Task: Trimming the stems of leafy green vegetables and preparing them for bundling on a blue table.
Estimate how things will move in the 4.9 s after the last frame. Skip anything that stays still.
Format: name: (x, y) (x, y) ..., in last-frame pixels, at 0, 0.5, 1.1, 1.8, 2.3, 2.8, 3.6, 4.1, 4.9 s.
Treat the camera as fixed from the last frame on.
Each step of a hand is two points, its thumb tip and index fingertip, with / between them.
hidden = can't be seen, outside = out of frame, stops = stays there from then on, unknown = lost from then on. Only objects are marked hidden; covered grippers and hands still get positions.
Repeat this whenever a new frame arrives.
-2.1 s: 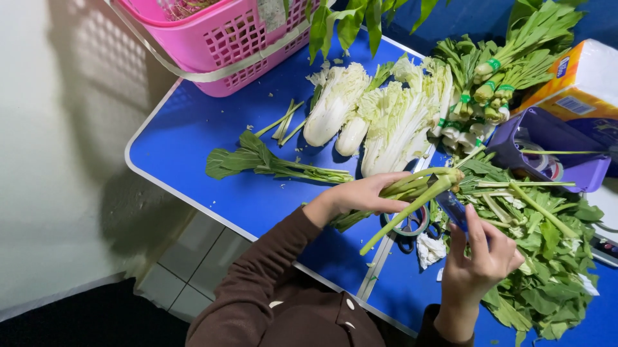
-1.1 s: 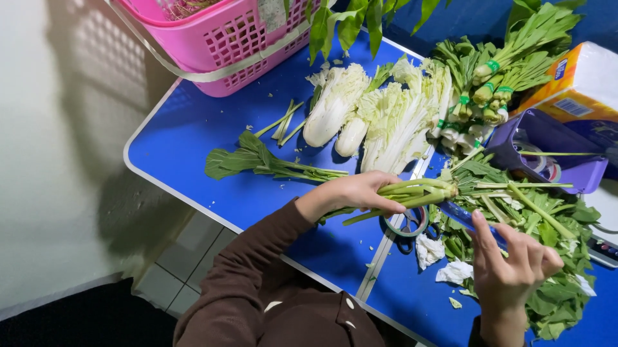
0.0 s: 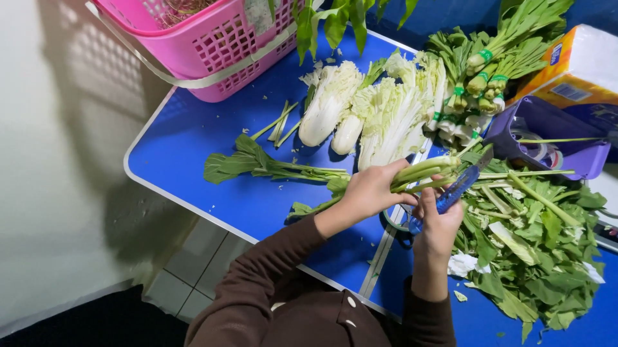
leafy green mustard bunch: (377, 185) (374, 167) (366, 173) (372, 187) (384, 184) (382, 190) (375, 216) (377, 220) (378, 221)
blue utility knife: (454, 191) (511, 209) (561, 190) (579, 182) (454, 214) (440, 207) (438, 201) (439, 194) (442, 200)
long pale green stalk: (423, 186) (454, 210) hidden hidden (567, 212) stops
left hand: (420, 203)/(407, 177) (397, 164)/(390, 166) (374, 150)/(385, 167) (384, 164)/(404, 169) (401, 177)/(395, 188) (408, 177)/(404, 187) (406, 183)/(411, 192) (413, 176)/(414, 182) (415, 177)/(418, 181)
right hand: (426, 184)/(433, 177) (485, 206)/(485, 193) (559, 196)/(569, 190) (554, 189)/(612, 178) (450, 227)/(451, 210) (438, 224)/(447, 206) (439, 217)/(449, 195) (436, 209)/(454, 188) (438, 214)/(454, 193)

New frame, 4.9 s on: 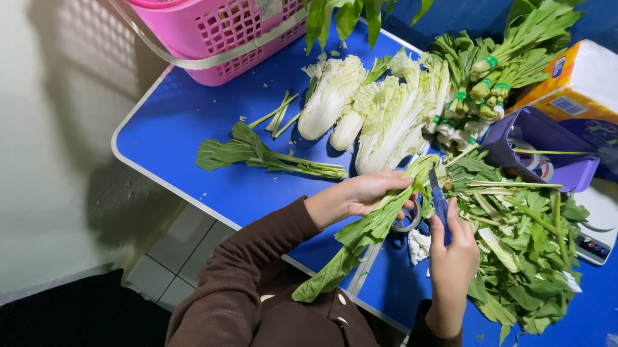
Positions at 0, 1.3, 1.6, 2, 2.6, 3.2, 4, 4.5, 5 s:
leafy green mustard bunch: (375, 222) (369, 210) (366, 203) (365, 203) (382, 175) (383, 181) (383, 177) (381, 176) (386, 190)
blue utility knife: (439, 205) (437, 194) (441, 191) (452, 191) (449, 205) (445, 207) (459, 227) (454, 210) (472, 204)
left hand: (415, 181)/(417, 185) (405, 180)/(407, 185) (403, 179)/(411, 180) (402, 173)/(410, 176) (400, 175)/(415, 151) (405, 186)/(412, 165) (409, 184)/(418, 162) (410, 178)/(418, 158) (408, 165)/(419, 163)
right hand: (435, 219)/(452, 199) (433, 204)/(450, 185) (437, 202)/(454, 182) (444, 200)/(464, 182) (460, 215)/(481, 202) (461, 214)/(469, 201) (466, 220)/(463, 209) (461, 208)/(446, 203) (473, 210)/(467, 205)

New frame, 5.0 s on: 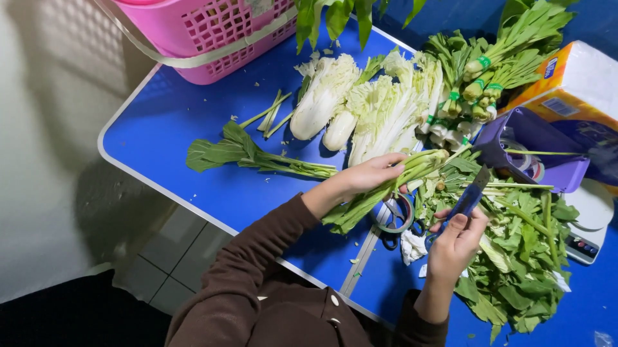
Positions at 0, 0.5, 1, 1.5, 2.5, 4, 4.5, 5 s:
leafy green mustard bunch: (379, 191) (379, 186) (375, 192) (362, 176) (354, 179) (349, 182) (351, 180) (348, 187)
blue utility knife: (464, 205) (452, 205) (453, 207) (448, 215) (439, 215) (437, 213) (442, 211) (442, 216)
left hand: (401, 166)/(412, 163) (413, 176)/(417, 175) (405, 166)/(413, 175) (413, 178)/(420, 163) (417, 193)/(419, 166) (409, 197)/(416, 182) (414, 196)/(418, 187) (413, 196)/(392, 205)
right hand: (465, 212)/(459, 206) (456, 217)/(436, 213) (459, 222)/(437, 213) (448, 229)/(441, 223) (440, 232)/(431, 244) (435, 229)/(438, 236) (442, 228)/(443, 240) (443, 234)/(444, 241)

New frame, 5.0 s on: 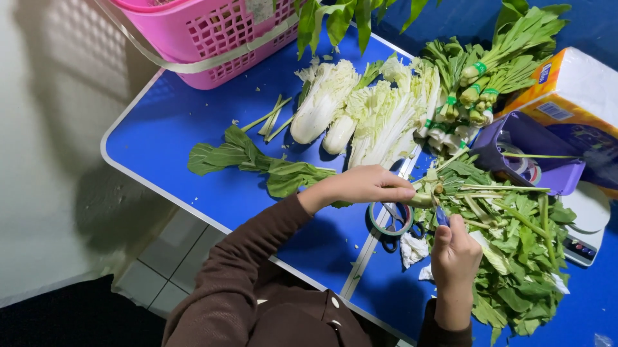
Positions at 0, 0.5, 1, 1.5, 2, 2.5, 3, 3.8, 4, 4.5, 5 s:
leafy green mustard bunch: (348, 187) (349, 186) (353, 183) (364, 160) (391, 175) (389, 178) (356, 148) (334, 166) (335, 167) (338, 171) (336, 172)
blue utility knife: (440, 216) (455, 210) (437, 210) (422, 210) (429, 184) (444, 187) (509, 231) (410, 214) (411, 213) (419, 210) (483, 225)
short green stalk: hidden hidden hidden hidden (401, 189) (412, 189) (442, 208) (488, 236) stops
left hand: (412, 196)/(391, 205) (411, 188)/(391, 200) (408, 176)/(422, 177) (402, 131)/(410, 118) (413, 129)/(412, 116) (420, 137)/(413, 120) (391, 165)/(425, 156) (374, 176)/(402, 165) (370, 178)/(403, 164) (379, 182)/(409, 179) (380, 185)/(406, 177)
right hand: (442, 233)/(443, 242) (456, 216)/(452, 234) (438, 223)/(426, 228) (420, 221)/(410, 217) (407, 179)/(409, 178) (421, 181)/(414, 178) (493, 229)/(509, 230) (409, 227)/(401, 216) (409, 226)/(403, 216) (417, 222)/(412, 220) (472, 237)/(465, 224)

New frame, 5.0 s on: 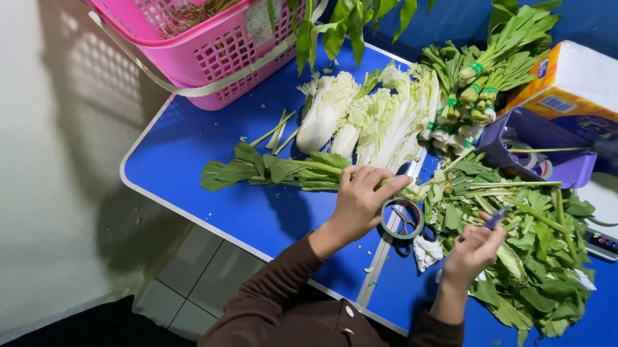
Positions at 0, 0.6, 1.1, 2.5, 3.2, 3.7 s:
leafy green mustard bunch: (340, 177) (344, 178) (323, 166) (327, 186) (327, 204) (326, 205)
blue utility knife: (492, 222) (440, 229) (399, 226) (489, 220) (415, 226) (406, 222)
left hand: (384, 187)/(408, 178) (378, 183)/(405, 179) (338, 170)/(364, 152) (371, 186)/(384, 164) (385, 197)/(385, 178) (387, 195)/(383, 174)
right hand: (483, 234)/(474, 222) (447, 229)/(422, 216) (382, 233)/(391, 225) (476, 222)/(516, 205) (412, 249)/(418, 215) (403, 246)/(410, 213)

